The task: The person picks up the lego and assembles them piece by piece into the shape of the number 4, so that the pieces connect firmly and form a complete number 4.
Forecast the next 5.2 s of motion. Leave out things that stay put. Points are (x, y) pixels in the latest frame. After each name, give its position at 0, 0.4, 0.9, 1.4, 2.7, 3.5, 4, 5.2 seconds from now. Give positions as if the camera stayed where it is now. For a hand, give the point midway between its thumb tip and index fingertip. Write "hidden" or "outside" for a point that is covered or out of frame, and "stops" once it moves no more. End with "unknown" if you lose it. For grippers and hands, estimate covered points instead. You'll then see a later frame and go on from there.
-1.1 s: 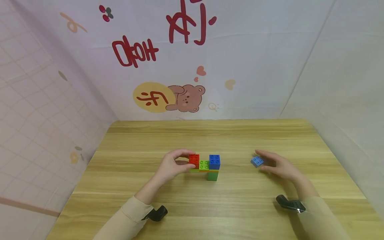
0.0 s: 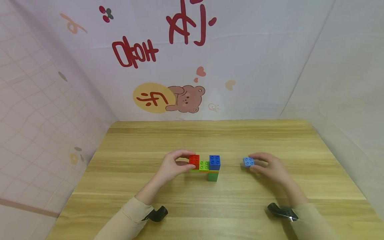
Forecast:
light blue lego brick: (248, 162) (236, 158) (224, 156) (217, 157) stops
left hand: (195, 161) (196, 161) (195, 161) (196, 161) (195, 162) (196, 161) (189, 155) (172, 154)
right hand: (251, 162) (240, 159) (227, 156) (219, 158) (217, 160) stops

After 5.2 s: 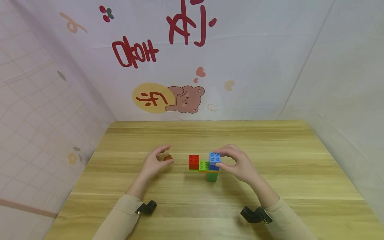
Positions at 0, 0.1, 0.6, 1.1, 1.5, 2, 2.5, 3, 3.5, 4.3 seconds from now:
brown lego brick: (167, 158) (167, 158) (167, 158) (168, 160) (169, 157) (179, 151) (185, 151) (191, 156) stops
left hand: (171, 154) (171, 155) (170, 158) (169, 160) (169, 158) (180, 151) (187, 153) (193, 158) stops

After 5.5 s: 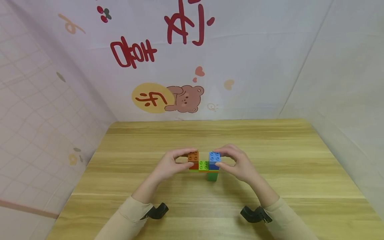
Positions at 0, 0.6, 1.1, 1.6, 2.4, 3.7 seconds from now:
light blue lego brick: (215, 157) (215, 157) (215, 157) (215, 156) (215, 150) (214, 153)
brown lego brick: (193, 157) (194, 157) (194, 157) (194, 156) (195, 150) (197, 154)

